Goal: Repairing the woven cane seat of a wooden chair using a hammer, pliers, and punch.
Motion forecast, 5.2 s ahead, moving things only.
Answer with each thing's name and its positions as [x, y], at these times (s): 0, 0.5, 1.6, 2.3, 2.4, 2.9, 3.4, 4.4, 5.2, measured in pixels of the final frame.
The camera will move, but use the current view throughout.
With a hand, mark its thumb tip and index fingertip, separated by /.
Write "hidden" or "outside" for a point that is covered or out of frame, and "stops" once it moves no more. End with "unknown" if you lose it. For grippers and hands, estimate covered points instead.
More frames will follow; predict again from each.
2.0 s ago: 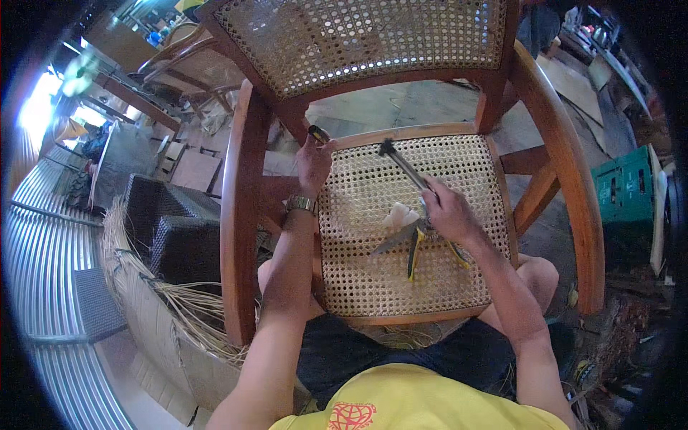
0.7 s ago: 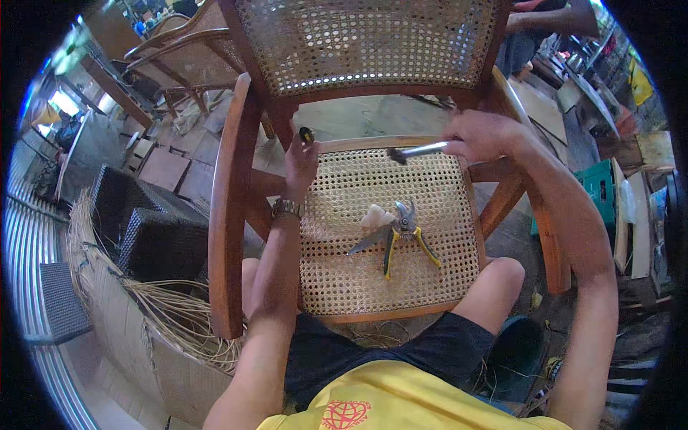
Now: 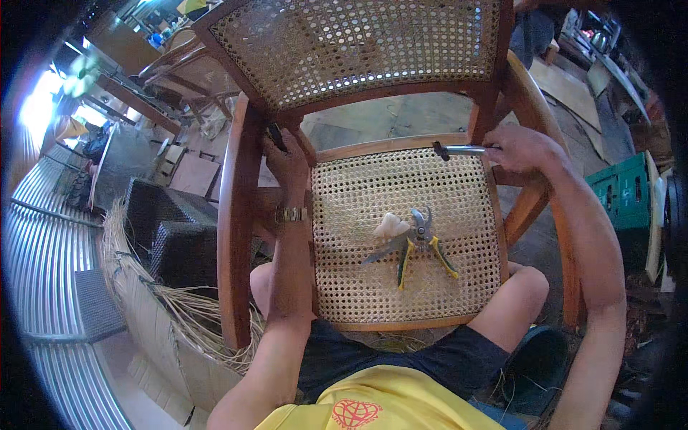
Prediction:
hammer with metal handle: [466, 149] [464, 155] [465, 148] [463, 146] [463, 147] [444, 122] [399, 135] [425, 122] [463, 128]
punch with black and yellow handle: [277, 139] [352, 177] [341, 136] [352, 130] [352, 129] [377, 128] [383, 130] [384, 131] [379, 137]
left hand: [296, 135]/[284, 132] [342, 189]/[343, 179] [349, 132]/[347, 131] [362, 128]/[355, 124] [365, 127]/[357, 124] [386, 135]/[381, 127] [389, 139]/[385, 131] [386, 135]/[388, 131] [387, 140]/[381, 131]
right hand: [488, 155]/[490, 150] [488, 159]/[488, 154] [486, 154]/[489, 153] [485, 154]/[487, 148] [485, 154]/[487, 149] [473, 142]/[476, 138] [417, 160]/[427, 159] [450, 140]/[460, 142] [481, 137]/[489, 141]

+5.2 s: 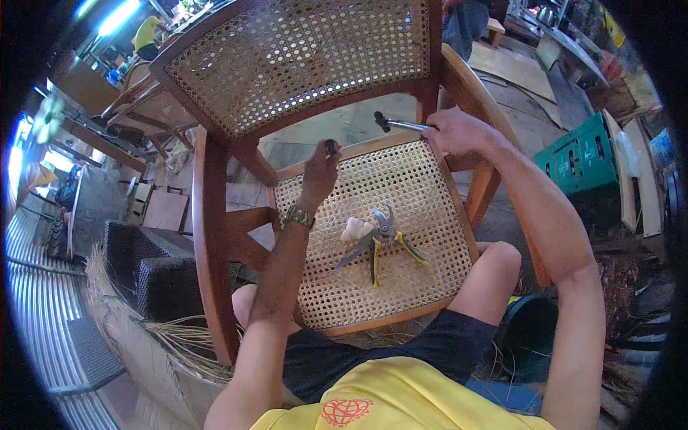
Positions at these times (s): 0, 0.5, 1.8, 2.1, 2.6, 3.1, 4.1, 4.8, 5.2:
hammer with metal handle: [409, 126] [408, 118] [408, 120] [370, 100] [353, 112] [363, 140] [414, 148] stops
punch with black and yellow handle: [331, 148] [324, 149] [318, 142] [337, 137] [336, 140] [336, 141] [333, 141] [324, 136] [320, 138]
left hand: [340, 150]/[333, 142] [334, 150]/[329, 148] [329, 140]/[318, 140] [344, 143]/[338, 136] [344, 146]/[339, 139] [346, 148]/[341, 143] [342, 142]/[331, 140] [337, 139]/[327, 135] [331, 135]/[319, 136]
right hand: [426, 131]/[435, 133] [424, 126]/[433, 127] [423, 128]/[430, 127] [400, 121]/[403, 119] [380, 138]/[387, 139] [381, 158]/[390, 154] [436, 152]/[446, 154] [430, 156]/[440, 153] [429, 150]/[436, 151]

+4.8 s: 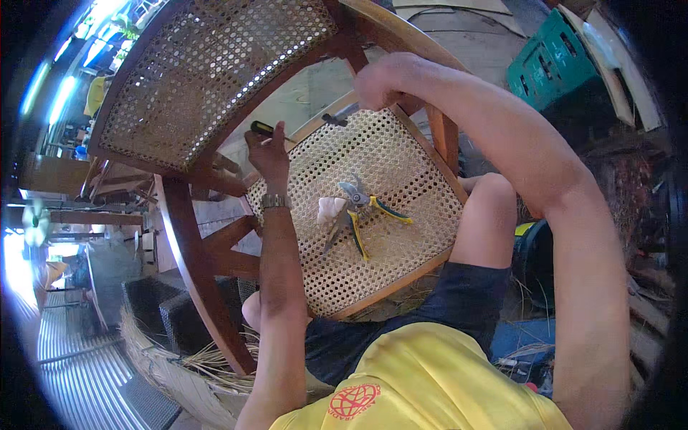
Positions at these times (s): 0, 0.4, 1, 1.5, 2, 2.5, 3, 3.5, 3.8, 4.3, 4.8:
hammer with metal handle: [350, 110] [349, 109] [272, 97] [273, 113] [298, 100] [334, 95] [321, 88] [305, 85] [302, 100] [297, 95] [296, 113]
punch with black and yellow handle: [268, 131] [265, 135] [281, 126] [284, 126] [284, 126] [282, 121] [255, 131] [268, 129] [280, 127] [279, 128] [283, 125]
left hand: [281, 128]/[270, 129] [274, 127]/[264, 133] [292, 127]/[281, 127] [295, 129]/[286, 126] [294, 129]/[288, 121] [292, 123]/[282, 123] [271, 126]/[263, 125] [282, 127]/[272, 125] [290, 128]/[287, 124] stops
right hand: [372, 110]/[384, 102] [369, 103]/[379, 101] [309, 99]/[322, 92] [308, 119]/[318, 113] [325, 107]/[340, 105] [351, 94]/[374, 92] [337, 90]/[358, 85] [323, 86]/[342, 81] [319, 98]/[337, 94] [316, 96]/[334, 90] [315, 114]/[327, 107]

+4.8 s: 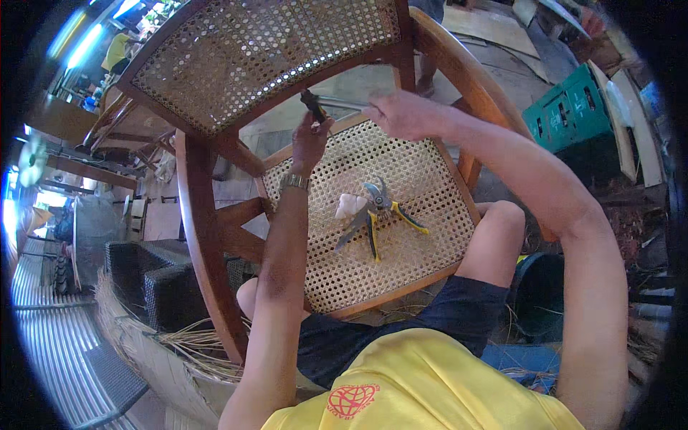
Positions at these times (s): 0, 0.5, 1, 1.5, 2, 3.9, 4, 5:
hammer with metal handle: [344, 105] [337, 103] [357, 92] [355, 78] [358, 78] [398, 144] [391, 136] [385, 116]
right hand: [365, 110]/[374, 108] [362, 122]/[374, 119] [376, 98]/[391, 104] [372, 83]/[384, 88] [373, 87]/[389, 92] [408, 169]/[412, 178] [404, 161]/[409, 169] [398, 134]/[403, 141]

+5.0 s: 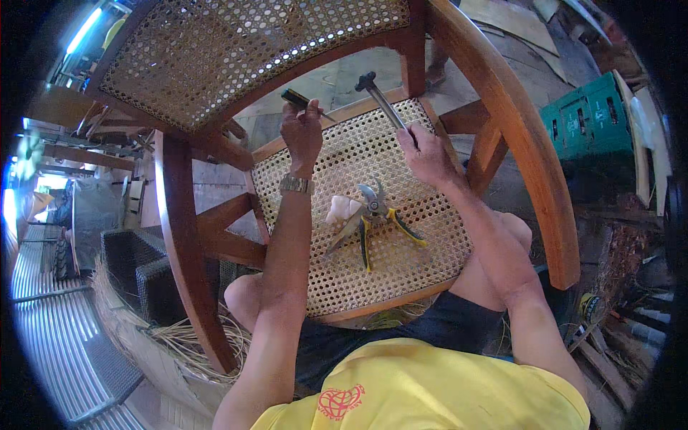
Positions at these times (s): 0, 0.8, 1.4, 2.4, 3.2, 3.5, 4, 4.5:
hammer with metal handle: [387, 110] [353, 97] [349, 68] [372, 61] [365, 62] stops
punch with black and yellow handle: [302, 103] [331, 103] [335, 104] [332, 110] stops
left hand: [316, 100]/[309, 103] [342, 109]/[333, 103] [346, 108]/[338, 104] outside [466, 414]/[479, 373] outside outside outside
right hand: [401, 132]/[406, 139] [382, 131]/[393, 129] [375, 100]/[397, 94] [419, 63]/[418, 49] [413, 65]/[415, 50] [389, 73]/[397, 51] [397, 73]/[413, 57] [401, 71]/[422, 60]

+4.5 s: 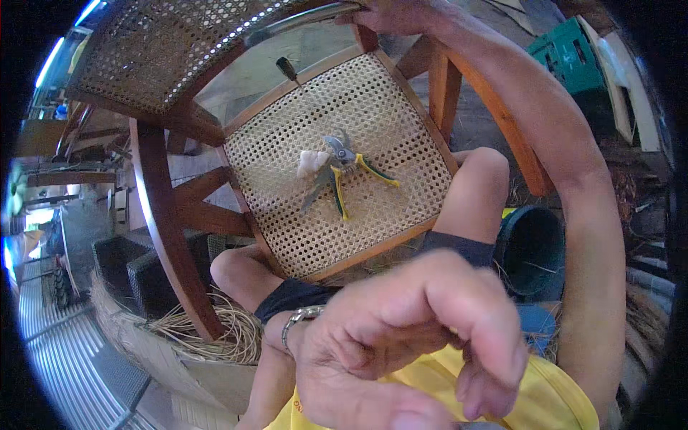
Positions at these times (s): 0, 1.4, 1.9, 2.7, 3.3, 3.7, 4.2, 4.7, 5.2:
hammer with metal handle: [304, 17] [314, 27] [314, 28] [312, 22] [309, 21] [310, 21] [311, 21] [313, 22] [277, 54]
punch with black and yellow handle: [289, 71] [289, 71] [289, 70] [285, 73] [284, 71] [270, 68] [272, 66] [279, 64] [291, 65]
left hand: [430, 417]/[492, 374] outside/[448, 364] [296, 74]/[283, 61] [299, 72]/[288, 72] [294, 69]/[281, 68] [278, 62]/[264, 70] [279, 61]/[266, 66] [289, 61]/[273, 61] [300, 66]/[289, 60]
right hand: [342, 20]/[362, 8] [349, 28]/[357, 14] [349, 31]/[360, 16] [343, 26]/[355, 11] [340, 23]/[354, 8] [341, 25]/[354, 9] [341, 22]/[355, 8] [345, 25]/[358, 10] [309, 57]/[324, 53]

